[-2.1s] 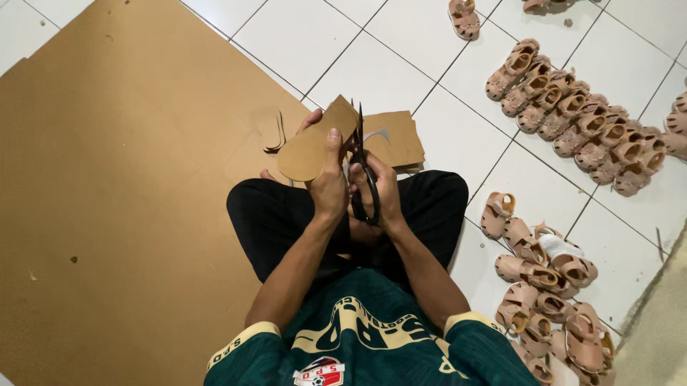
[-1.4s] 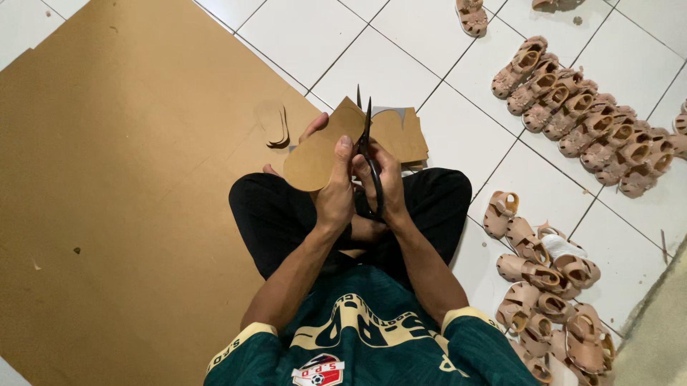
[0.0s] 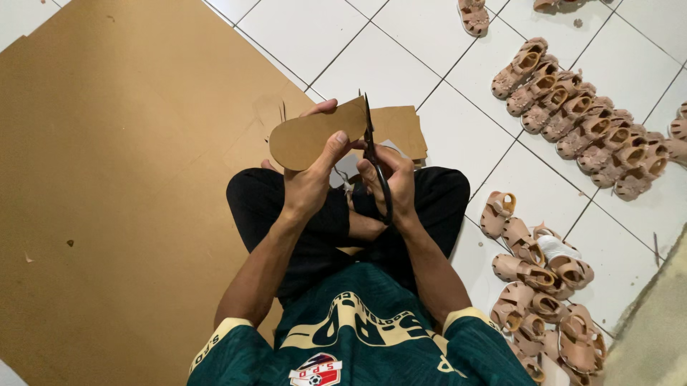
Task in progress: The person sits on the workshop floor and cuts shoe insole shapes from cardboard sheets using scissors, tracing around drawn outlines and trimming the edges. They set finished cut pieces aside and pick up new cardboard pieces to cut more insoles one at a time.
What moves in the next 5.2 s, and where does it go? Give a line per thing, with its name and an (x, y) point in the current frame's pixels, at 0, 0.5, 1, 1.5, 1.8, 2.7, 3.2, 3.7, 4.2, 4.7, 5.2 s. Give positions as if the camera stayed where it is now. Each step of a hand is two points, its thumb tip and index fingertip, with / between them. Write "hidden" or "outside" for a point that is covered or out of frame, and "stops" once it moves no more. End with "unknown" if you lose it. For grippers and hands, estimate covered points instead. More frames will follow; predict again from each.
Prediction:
rounded cardboard insole: (317, 136) (315, 125) (318, 130) (314, 126) (313, 123) (309, 122) (312, 123) (312, 116) (312, 109) (315, 99) (314, 95)
left hand: (340, 135)/(334, 106) (331, 127)/(328, 99) (342, 131)/(345, 123) (338, 129)/(340, 117) (339, 128)/(339, 116) (333, 132)/(334, 123) (337, 135)/(336, 122) (338, 133)/(338, 118) (340, 130)/(339, 112) (339, 125)/(332, 119) (335, 124)/(329, 110)
right hand: (359, 164)/(355, 145) (356, 161)/(353, 151) (356, 158)/(354, 151) (357, 164)/(351, 150) (357, 166)/(352, 151) (347, 163)/(349, 149) (355, 167)/(352, 157) (355, 172)/(353, 156) (356, 172)/(351, 157) (356, 175)/(352, 158) (354, 175)/(355, 162)

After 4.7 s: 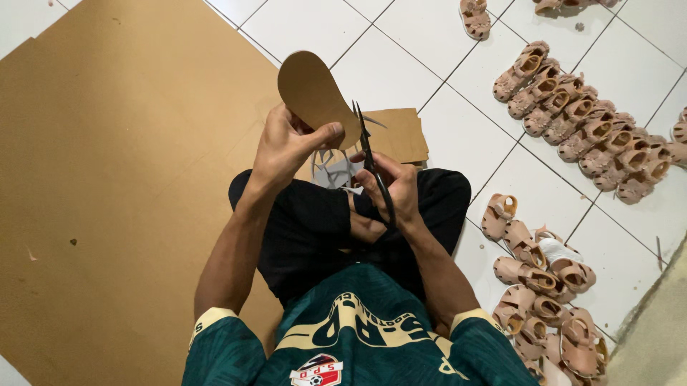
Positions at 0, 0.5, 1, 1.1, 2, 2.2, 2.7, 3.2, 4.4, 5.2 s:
black scissors: (369, 160) (368, 162) (369, 163) (368, 162) (402, 145) (394, 145) (382, 167) (378, 175) (407, 139) (389, 150)
rounded cardboard insole: (317, 100) (316, 96) (318, 94) (318, 94) (310, 143) (346, 161) (291, 122) (294, 137) (306, 117) (347, 160)
left hand: (341, 126)/(334, 120) (336, 124)/(330, 111) (336, 125)/(327, 107) (335, 126)/(326, 109) (334, 135)/(321, 113) (352, 154)/(346, 146) (317, 132)/(318, 137) (324, 151)/(326, 140) (329, 140)/(320, 129) (325, 149)/(331, 127)
right hand: (357, 175)/(354, 159) (355, 175)/(356, 163) (355, 179)/(358, 166) (355, 177)/(357, 167) (381, 154)/(382, 146) (358, 169)/(368, 147) (357, 181)/(373, 153) (359, 204)/(377, 167) (387, 151)/(390, 145) (360, 175)/(370, 154)

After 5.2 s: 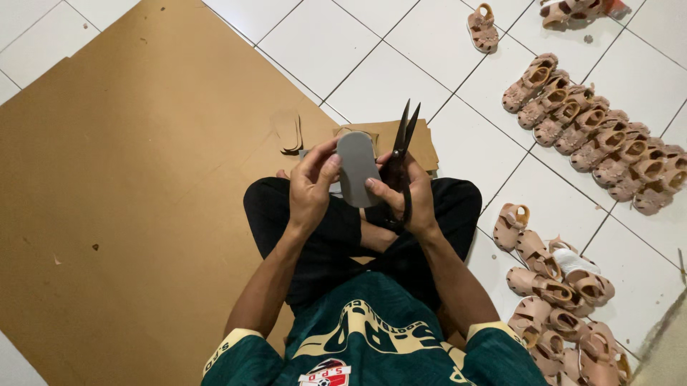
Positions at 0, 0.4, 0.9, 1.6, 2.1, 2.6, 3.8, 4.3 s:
black scissors: (399, 159) (390, 168) (385, 187) (403, 184) (406, 157) (410, 150) (412, 195) (444, 219)
rounded cardboard insole: (357, 169) (354, 180) (351, 191) (342, 187) (362, 141) (319, 125) (287, 131) (287, 131)
rectangular cardboard piece with traced outline: hidden hidden hidden hidden hidden (345, 185) (372, 198) (415, 192)
looped brown cardboard offcut: (359, 146) (359, 146) (359, 146) (359, 146) (359, 146) (359, 146) (376, 168) (396, 175)
thin gray cardboard offcut: hidden hidden hidden hidden hidden hidden (357, 227) (381, 205)
left hand: (337, 158)/(343, 137) (344, 156)/(347, 147) (351, 172)/(352, 164) (343, 165)/(342, 156) (343, 157)/(338, 151) (307, 137)/(299, 120) (359, 188)/(362, 181) (375, 147)/(392, 137)
right hand: (371, 184)/(381, 163) (369, 178)/(370, 166) (373, 215)/(388, 180) (387, 201)/(397, 176) (384, 164)/(388, 156) (394, 156)/(394, 150) (407, 178)/(393, 184) (422, 218)/(432, 206)

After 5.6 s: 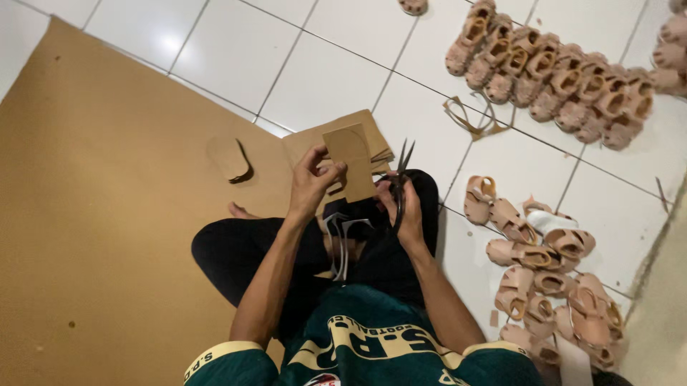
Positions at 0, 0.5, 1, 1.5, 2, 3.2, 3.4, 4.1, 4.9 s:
black scissors: (399, 182) (354, 180) (332, 189) (334, 186) (337, 184) (349, 183) (351, 185) (339, 184) (343, 179)
rectangular cardboard piece with traced outline: (350, 162) (279, 131) (259, 127) (264, 131) (267, 130) (293, 152) (294, 151) (292, 153) (301, 163)
left hand: (342, 161)/(337, 144) (285, 154)/(279, 133) (271, 152)/(268, 132) (279, 157)/(277, 134) (279, 150)/(263, 120) (293, 151)/(273, 124) (295, 153)/(275, 123) (284, 147)/(272, 125) (294, 155)/(289, 136)
right hand: (378, 183)/(385, 171) (347, 184)/(340, 182) (321, 198)/(316, 175) (321, 202)/(320, 184) (326, 199)/(326, 191) (329, 192)/(334, 182) (332, 196)/(335, 181) (321, 192)/(320, 173) (335, 186)/(326, 170)

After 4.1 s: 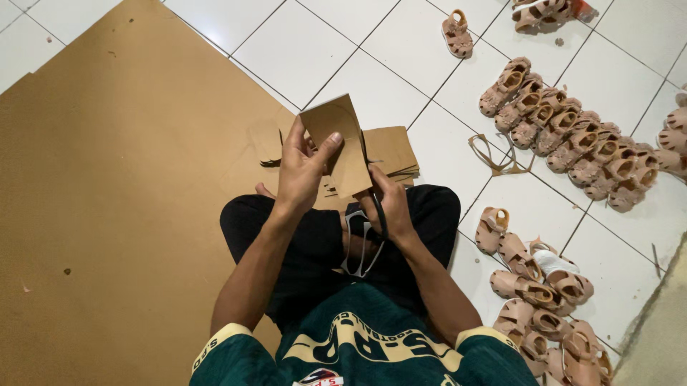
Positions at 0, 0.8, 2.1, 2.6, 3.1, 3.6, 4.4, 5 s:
black scissors: (372, 182) (377, 180) (376, 180) (375, 180) (376, 183) (367, 173) (354, 161) (358, 162)
rectangular cardboard piece with traced outline: (338, 144) (345, 155) (347, 175) (343, 175) (339, 174) (331, 150) (320, 152) (320, 151)
left hand: (336, 135)/(327, 115) (345, 143)/(340, 127) (351, 155)/(349, 152) (349, 156)/(348, 147) (349, 156)/(346, 151) (319, 139)/(328, 124) (335, 147)/(312, 123) (335, 149)/(314, 124)
right hand: (355, 186)/(356, 170) (368, 184)/(361, 169) (364, 185)/(362, 166) (366, 188)/(363, 172) (364, 192)/(362, 178) (356, 178)/(353, 173) (345, 165)/(340, 162) (348, 167)/(345, 173)

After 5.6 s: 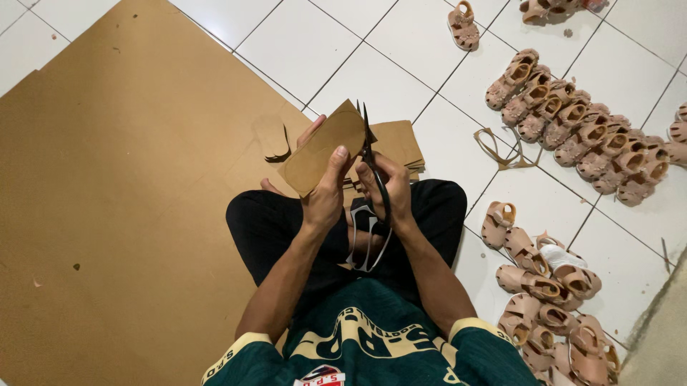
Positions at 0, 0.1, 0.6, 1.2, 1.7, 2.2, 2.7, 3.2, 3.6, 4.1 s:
rectangular cardboard piece with traced outline: (324, 148) (324, 147) (318, 139) (314, 146) (314, 146) (316, 148) (315, 144) (316, 139) (315, 133) (318, 121)
left hand: (342, 150)/(325, 119) (343, 149)/(326, 119) (339, 142)/(325, 113) (339, 142)/(325, 117) (340, 145)/(329, 119) (344, 149)/(337, 122) (340, 148)/(336, 123) (340, 144)/(339, 121) (342, 144)/(344, 118) (337, 134)/(331, 121)

